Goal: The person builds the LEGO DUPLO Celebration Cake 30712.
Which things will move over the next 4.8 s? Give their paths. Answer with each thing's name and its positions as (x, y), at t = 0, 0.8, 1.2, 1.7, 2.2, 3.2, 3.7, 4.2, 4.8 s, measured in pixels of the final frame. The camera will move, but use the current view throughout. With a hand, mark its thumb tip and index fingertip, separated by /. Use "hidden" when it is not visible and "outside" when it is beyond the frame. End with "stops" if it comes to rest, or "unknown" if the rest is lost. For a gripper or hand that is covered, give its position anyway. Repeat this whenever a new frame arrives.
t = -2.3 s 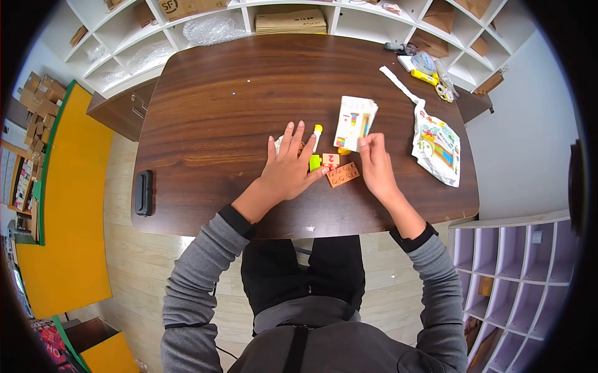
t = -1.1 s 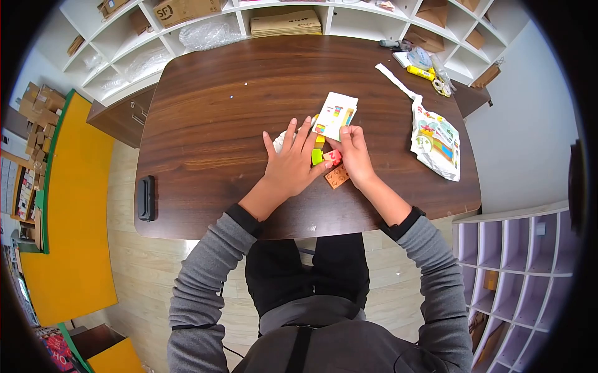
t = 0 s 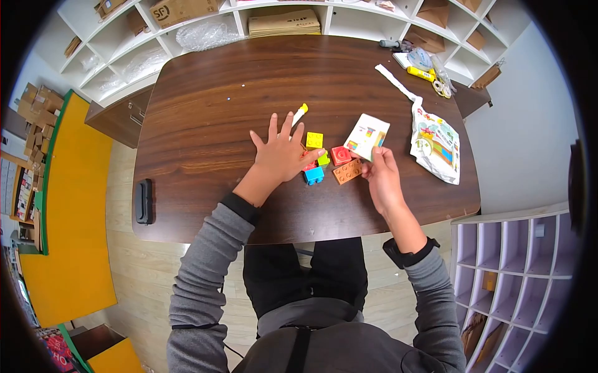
DUPLO instruction leaflet: (367, 136) (366, 159) (365, 171) (368, 174) (366, 174) (363, 175) (361, 174) (379, 167) (356, 163)
white curved brick: hidden (279, 136) (274, 141) (274, 141) (274, 141) (274, 141) (274, 141) (277, 138) (270, 149)
brown 2x4 plate: (348, 172) (339, 168) (342, 168) (342, 168) (342, 168) (342, 168) (342, 168) (342, 168) (328, 163)
lime green brick: (323, 159) (323, 157) (323, 157) (323, 157) (323, 157) (317, 163) (336, 180) (330, 167) (316, 154)
coral red square brick: (341, 155) (341, 155) (341, 155) (341, 155) (341, 155) (341, 155) (341, 155) (341, 155) (326, 139)
left hand: (319, 152)/(299, 122) (280, 141)/(273, 126) (320, 166)/(309, 141) (311, 175)/(305, 169) (317, 178)/(307, 163) (316, 167)/(315, 155) (337, 189)/(335, 176) (298, 180)/(278, 143) (289, 185)/(277, 159)
right hand: (377, 143)/(371, 149) (376, 174)/(373, 176) (375, 185)/(372, 185) (379, 188)/(376, 187) unknown

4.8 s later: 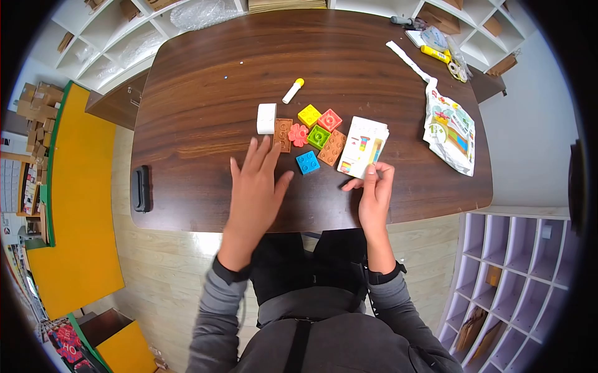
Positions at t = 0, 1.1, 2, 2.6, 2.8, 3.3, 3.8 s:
DUPLO instruction leaflet: (363, 147) (347, 154) (309, 212) (317, 217) (307, 217) (287, 206) (295, 177)
left hand: (288, 171)/(275, 142) (346, 200)/(320, 162) (325, 241)/(306, 194) (312, 254)/(297, 183) (296, 256)/(277, 168) (275, 213)/(259, 155) (277, 185)/(272, 155)
right hand: (370, 165)/(368, 164) (357, 188)/(360, 186) (328, 244)/(334, 183) (344, 242)/(376, 158) (350, 248)/(387, 145) (334, 249)/(345, 182) (317, 237)/(318, 198)

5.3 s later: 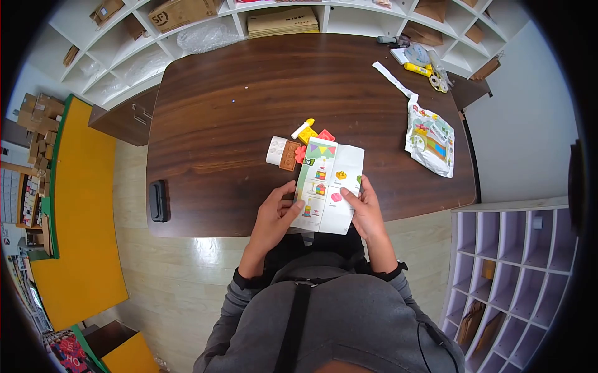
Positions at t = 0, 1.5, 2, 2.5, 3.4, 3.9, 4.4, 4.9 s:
DUPLO instruction leaflet: (327, 186) (307, 187) (311, 193) (302, 205) (311, 197) (303, 149) (295, 82) (294, 89)
left hand: (302, 202)/(294, 181) (282, 198)/(313, 188) (318, 217)/(302, 175) (305, 210)/(307, 199) (295, 208)/(284, 184) (276, 148)/(265, 126) (273, 74)/(259, 67) (265, 109)/(250, 92)
right hand: (343, 187)/(346, 172) (323, 209)/(325, 185) (333, 210)/(338, 198) (336, 207)/(336, 202) (363, 181)/(364, 176) (351, 137)/(360, 113) (322, 74)/(330, 64) (314, 103)/(315, 81)

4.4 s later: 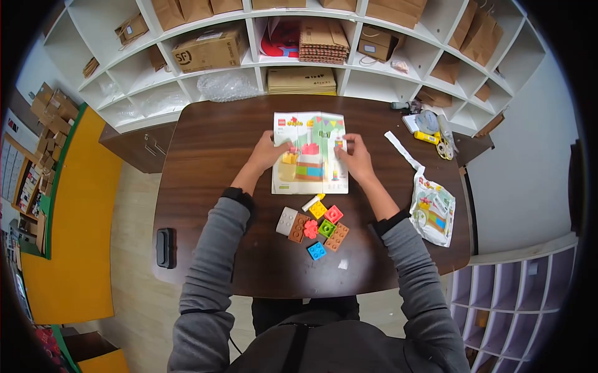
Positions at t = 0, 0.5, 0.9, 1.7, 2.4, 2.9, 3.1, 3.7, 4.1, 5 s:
white curved brick: (287, 221) (287, 221) (287, 221) (285, 227) (286, 244) (271, 260) stops
brown 2x4 plate: (299, 228) (299, 228) (299, 228) (299, 228) (297, 232) (294, 263) (299, 277) (310, 273) (310, 272) (318, 269)
lime green brick: (326, 228) (326, 228) (326, 228) (326, 228) (326, 228) (326, 228) (326, 228) (326, 228) (331, 236) (306, 274)
left hand: (290, 142)/(276, 130) (279, 177)/(265, 156) (284, 177)/(274, 160) (283, 236)/(293, 217) (286, 254)/(291, 232) (275, 271)/(270, 250) (276, 270)/(272, 250) (305, 285)/(304, 260) (303, 283)/(298, 262) (307, 280)/(304, 264)
right hand: (337, 147)/(346, 136) (326, 176)/(329, 153) (331, 171)/(327, 159) (326, 223)/(328, 214) (302, 252)/(303, 237) (299, 272)/(303, 264) (309, 279)/(313, 274) (335, 254)/(337, 246) (335, 245)/(339, 239) (319, 279)/(317, 277)

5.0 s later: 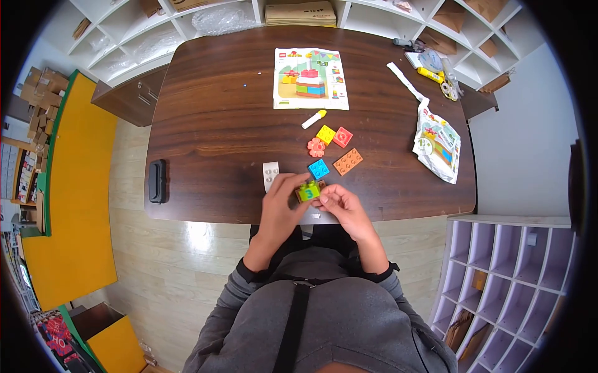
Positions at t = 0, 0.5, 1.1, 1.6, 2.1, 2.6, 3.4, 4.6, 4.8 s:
blue brick: (319, 169) (319, 169) (319, 169) (319, 169) (319, 169) (319, 169) (319, 169) (324, 190) (323, 191)
left hand: (309, 197)/(306, 176) (302, 197)/(311, 183) (302, 199)/(308, 181) (297, 199)/(306, 181) (300, 207)/(305, 180) (308, 204)/(306, 182) (314, 201)/(300, 189) stops

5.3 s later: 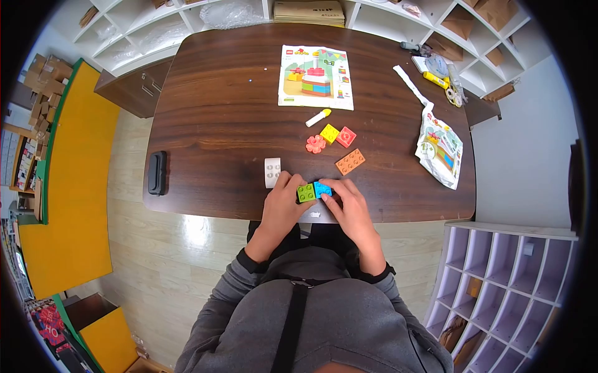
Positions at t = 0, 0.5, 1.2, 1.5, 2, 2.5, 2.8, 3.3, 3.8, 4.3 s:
brown 2x4 plate: (349, 161) (349, 161) (349, 161) (349, 161) (347, 172) (329, 178) (317, 184) stops
left hand: (312, 198)/(301, 184) (312, 200)/(301, 185) (308, 195)/(301, 180) (310, 197)/(304, 181) (314, 192)/(307, 178) (314, 193)/(310, 172) (314, 192)/(306, 161) (314, 192)/(308, 172) stops
right hand: (326, 194)/(324, 180) (324, 193)/(326, 181) (327, 183)/(331, 177) (353, 147)/(355, 144) (354, 181)/(354, 167) (337, 189)/(340, 169) (326, 190)/(325, 172) (328, 187)/(327, 176) stops

